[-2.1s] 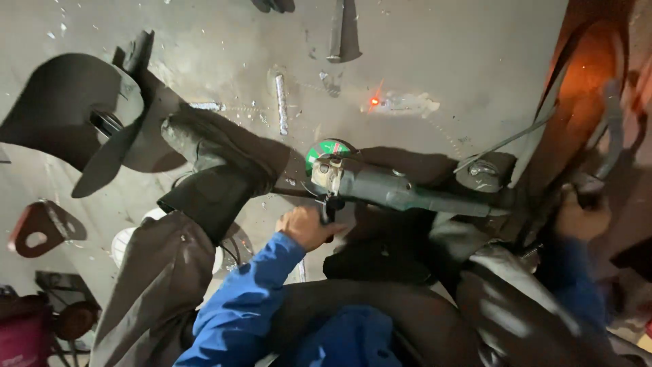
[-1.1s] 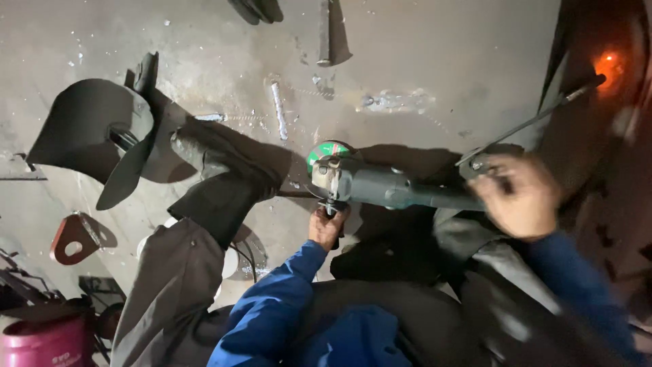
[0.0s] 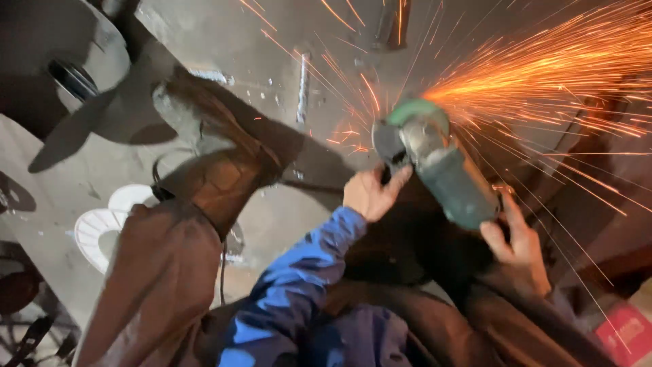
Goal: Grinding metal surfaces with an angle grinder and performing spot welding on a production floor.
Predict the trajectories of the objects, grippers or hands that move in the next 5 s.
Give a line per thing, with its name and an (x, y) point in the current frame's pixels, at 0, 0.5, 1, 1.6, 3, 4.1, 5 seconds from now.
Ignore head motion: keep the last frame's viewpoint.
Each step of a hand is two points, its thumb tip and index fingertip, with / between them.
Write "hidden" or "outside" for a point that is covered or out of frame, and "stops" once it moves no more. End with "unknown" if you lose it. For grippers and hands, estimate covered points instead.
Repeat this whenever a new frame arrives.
angle grinder with green disc: (440, 168) (446, 166) (443, 163) (447, 156) (458, 159) (423, 148) (321, 73)
left hand: (404, 174)/(386, 176) (409, 164)/(396, 168) (406, 164)/(392, 178) (407, 156)/(397, 161) (422, 156)/(409, 165) (383, 155)/(380, 152) (284, 101)/(290, 107)
right hand: (486, 230)/(503, 196) (491, 229)/(500, 194) (489, 226)/(505, 191) (492, 217)/(507, 184) (487, 213)/(508, 183) (476, 204)/(484, 169) (368, 102)/(380, 68)

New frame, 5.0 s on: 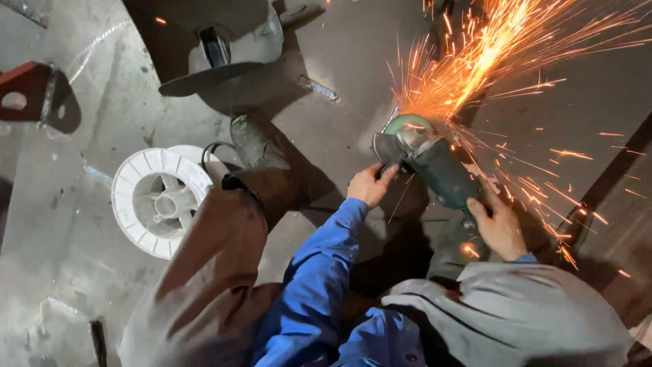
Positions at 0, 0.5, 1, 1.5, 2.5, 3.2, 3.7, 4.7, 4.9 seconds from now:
angle grinder with green disc: (433, 163) (428, 179) (434, 182) (415, 191) (473, 211) (466, 205) (465, 204) (468, 205) (458, 201)
pair of dark work gloves: (440, 8) outside (316, 25) (220, 135) stops
left hand: (397, 169)/(388, 172) (455, 10)/outside (297, 58)/(299, 36) (365, 214)/(351, 216) (437, 232)/(427, 226) (431, 231)/(424, 231) (433, 230)/(428, 229) (446, 234)/(445, 245) (438, 234)/(441, 245)
right hand: (466, 200)/(478, 179) (473, 224)/(486, 193) (476, 226)/(489, 196) (459, 226)/(469, 206) (522, 252)/(535, 215) (510, 237)/(514, 191) (516, 237)/(518, 191) (529, 236)/(520, 190) (523, 234)/(513, 187)

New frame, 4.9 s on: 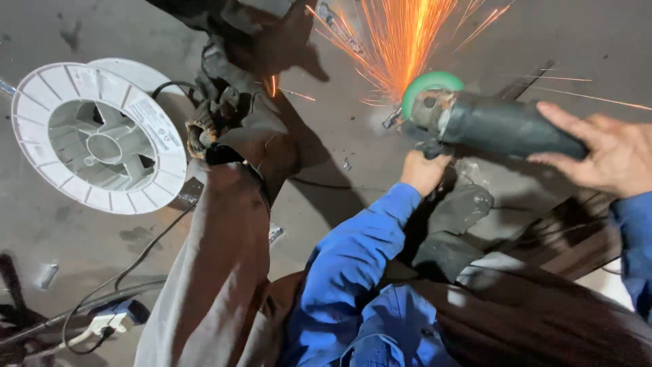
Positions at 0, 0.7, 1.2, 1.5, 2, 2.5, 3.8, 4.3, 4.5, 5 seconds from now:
angle grinder with green disc: (477, 121) (478, 134) (479, 138) (481, 132) (488, 131) (503, 139) (499, 149) (505, 115) (504, 119) (502, 123)
left hand: (447, 159)/(445, 171) (441, 166)/(431, 171) (434, 165)/(420, 167) (437, 154)/(420, 152) (447, 142)/(419, 152) (470, 141)/(436, 152) (469, 146)/(440, 152) (466, 126)/(436, 131) (463, 131)/(432, 137) (464, 127)/(432, 137)
right hand: (541, 161)/(548, 107) (535, 175)/(545, 122) (528, 181)/(543, 129) (525, 184)/(543, 135) (526, 188)/(540, 139) (544, 193)/(557, 148) (544, 197)/(562, 151) (547, 177)/(565, 130) (545, 179)/(562, 132) (544, 175)/(559, 130)

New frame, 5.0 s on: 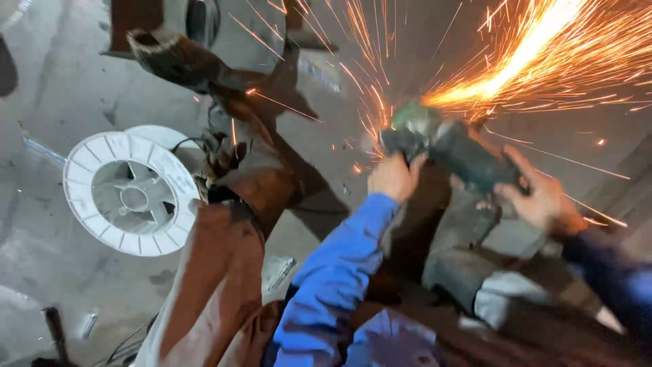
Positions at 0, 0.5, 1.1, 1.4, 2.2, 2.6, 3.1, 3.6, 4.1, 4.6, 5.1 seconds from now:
left hand: (423, 158)/(400, 169) (430, 157)/(406, 170) (428, 161)/(406, 171) (431, 157)/(408, 167) (425, 161)/(405, 172) (411, 168)/(400, 178) (418, 171)/(408, 180) (420, 174)/(412, 181) (416, 174)/(415, 174) (423, 176)/(418, 199) (416, 181)/(413, 187)
right hand: (503, 193)/(509, 151) (510, 194)/(517, 153) (513, 198)/(520, 155) (515, 194)/(523, 147) (506, 192)/(516, 141) (500, 176)/(498, 125) (509, 175)/(504, 124) (512, 178)/(507, 128) (512, 177)/(507, 125) (517, 175)/(509, 125) (509, 179)/(500, 129)

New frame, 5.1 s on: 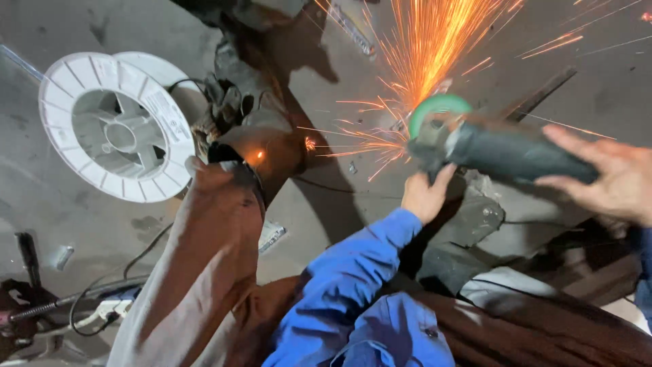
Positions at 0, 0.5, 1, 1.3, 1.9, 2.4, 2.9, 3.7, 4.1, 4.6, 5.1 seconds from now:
angle grinder with green disc: (487, 145) (473, 145) (478, 142) (479, 140) (472, 143) (464, 142) (475, 141) (474, 141) (475, 141) (470, 144) (468, 141)
left hand: (449, 168)/(440, 174) (438, 172)/(430, 180) (440, 171)/(429, 183) (440, 169)/(430, 178) (436, 171)/(428, 179) (432, 172)/(425, 175) (436, 167)/(427, 181) (437, 166)/(425, 181) (436, 165)/(428, 171) stops
right hand: (548, 183)/(554, 128) (532, 180)/(534, 123) (537, 179)/(538, 127) (539, 179)/(538, 124) (532, 179)/(534, 126) (524, 179)/(529, 125) (533, 177)/(534, 123) (533, 176)/(538, 122) (534, 177)/(537, 125) (527, 178)/(534, 124) (524, 174)/(531, 122)

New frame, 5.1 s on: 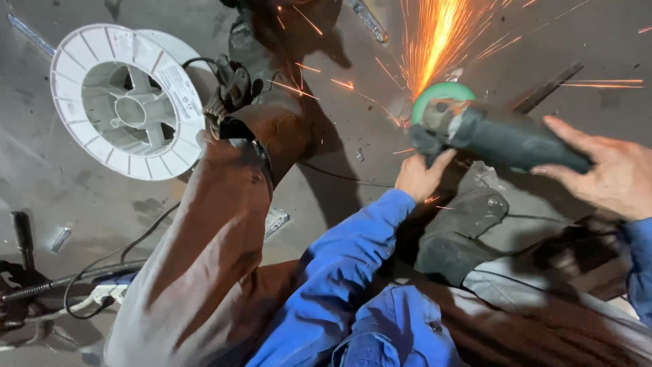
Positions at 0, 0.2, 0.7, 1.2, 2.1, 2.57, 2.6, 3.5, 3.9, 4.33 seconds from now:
angle grinder with green disc: (487, 135) (483, 138) (494, 139) (487, 140) (493, 135) (496, 131) (497, 127) (507, 128) (508, 132) (510, 119)
left hand: (448, 156)/(438, 163) (447, 160)/(438, 163) (456, 163)/(447, 164) (449, 163)/(438, 165) (452, 158)/(436, 169) (461, 145)/(431, 164) (464, 144)/(435, 160) (485, 143)/(450, 157) (481, 139)/(444, 153) (491, 127)/(452, 142)
right hand: (542, 171)/(554, 119) (538, 175)/(550, 124) (554, 181)/(562, 128) (542, 179)/(553, 125) (548, 181)/(560, 128) (543, 184)/(558, 133) (546, 184)/(559, 132) (559, 185)/(571, 145) (550, 189)/(569, 139) (564, 176)/(577, 134)

